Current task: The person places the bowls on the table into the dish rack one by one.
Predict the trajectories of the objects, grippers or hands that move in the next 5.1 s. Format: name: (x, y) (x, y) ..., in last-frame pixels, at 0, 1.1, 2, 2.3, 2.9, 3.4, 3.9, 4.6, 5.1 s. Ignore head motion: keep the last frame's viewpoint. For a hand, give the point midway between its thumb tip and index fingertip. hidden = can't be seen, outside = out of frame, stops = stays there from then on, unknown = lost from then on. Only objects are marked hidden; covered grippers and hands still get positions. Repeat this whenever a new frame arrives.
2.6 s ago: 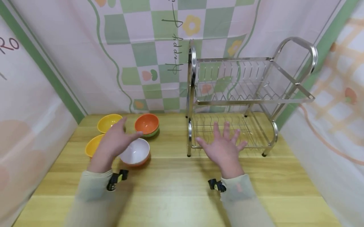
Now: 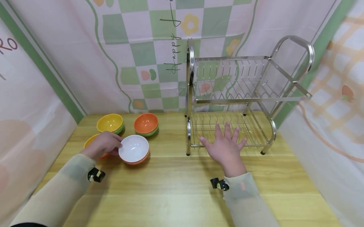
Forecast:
white bowl: (134, 149) (137, 141) (151, 141) (158, 141) (171, 143) (178, 144) (180, 142) (187, 139) (208, 131)
left hand: (130, 146) (133, 138) (146, 138) (152, 137) (165, 138) (173, 138) (175, 137) (180, 135) (184, 126)

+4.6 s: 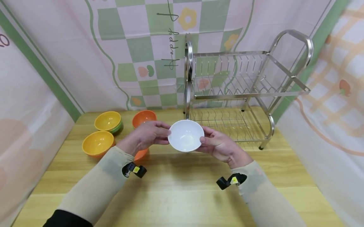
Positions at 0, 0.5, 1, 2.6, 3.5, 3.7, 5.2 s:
white bowl: (186, 136) (207, 128) (224, 118) (211, 108) (211, 108) (209, 108) (198, 110)
left hand: (179, 131) (183, 123) (196, 126) stops
right hand: (203, 132) (225, 126) (243, 117) (224, 105) (222, 105) (221, 105) (206, 103)

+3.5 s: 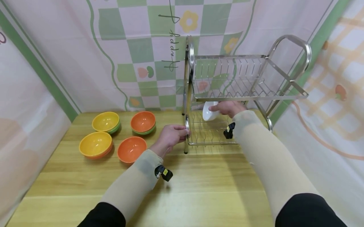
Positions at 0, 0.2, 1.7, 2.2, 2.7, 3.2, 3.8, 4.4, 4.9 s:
white bowl: (210, 110) (209, 110) (197, 112) stops
left hand: (196, 130) (197, 130) (197, 130) (197, 130) (196, 130) (196, 130) (196, 130) (196, 131) (177, 119)
right hand: (221, 107) (220, 107) (206, 105) (205, 106) (205, 103) (213, 92) (218, 104) (203, 123) (197, 125)

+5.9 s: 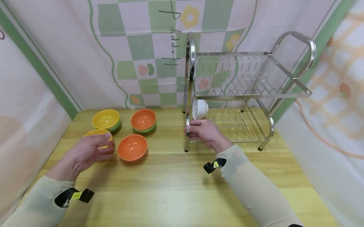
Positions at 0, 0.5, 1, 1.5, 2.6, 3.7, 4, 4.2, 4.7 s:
orange bowl: (133, 148) (133, 148) (133, 147) (133, 147) (137, 146) (146, 146) (150, 147) (153, 149) (161, 149)
left hand: (120, 135) (125, 145) (127, 144) (129, 144) (132, 143) (140, 142) (144, 142) (147, 143) (155, 143)

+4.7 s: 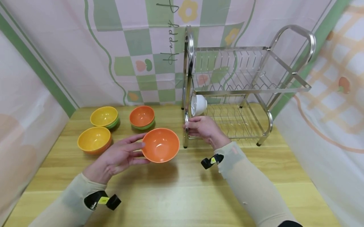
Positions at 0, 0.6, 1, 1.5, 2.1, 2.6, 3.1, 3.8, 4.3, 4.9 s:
orange bowl: (160, 145) (165, 145) (165, 145) (166, 145) (168, 144) (171, 143) (174, 143) (177, 140) (181, 139) (188, 140)
left hand: (154, 139) (158, 138) (159, 138) (159, 139) (162, 138) (165, 137) (168, 135) (171, 133) (176, 132) (182, 133)
right hand: (193, 123) (192, 123) (194, 122) (203, 118) (206, 127) (208, 131) (209, 133) (208, 133) (207, 133) (208, 130)

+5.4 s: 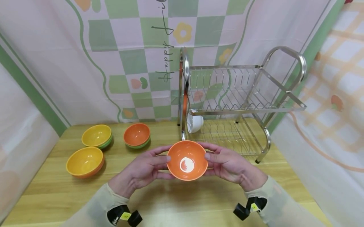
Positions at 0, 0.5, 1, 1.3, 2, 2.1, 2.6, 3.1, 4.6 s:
orange bowl: (187, 160) (190, 159) (191, 159) (191, 158) (210, 146) (213, 145) (224, 136) (230, 126) (219, 121)
left hand: (181, 153) (182, 151) (184, 151) (184, 150) (172, 136) (172, 135) (188, 138) (193, 141) (193, 143)
right hand: (207, 149) (210, 148) (212, 149) (212, 148) (230, 139) (233, 138) (245, 131) (250, 121) (235, 115)

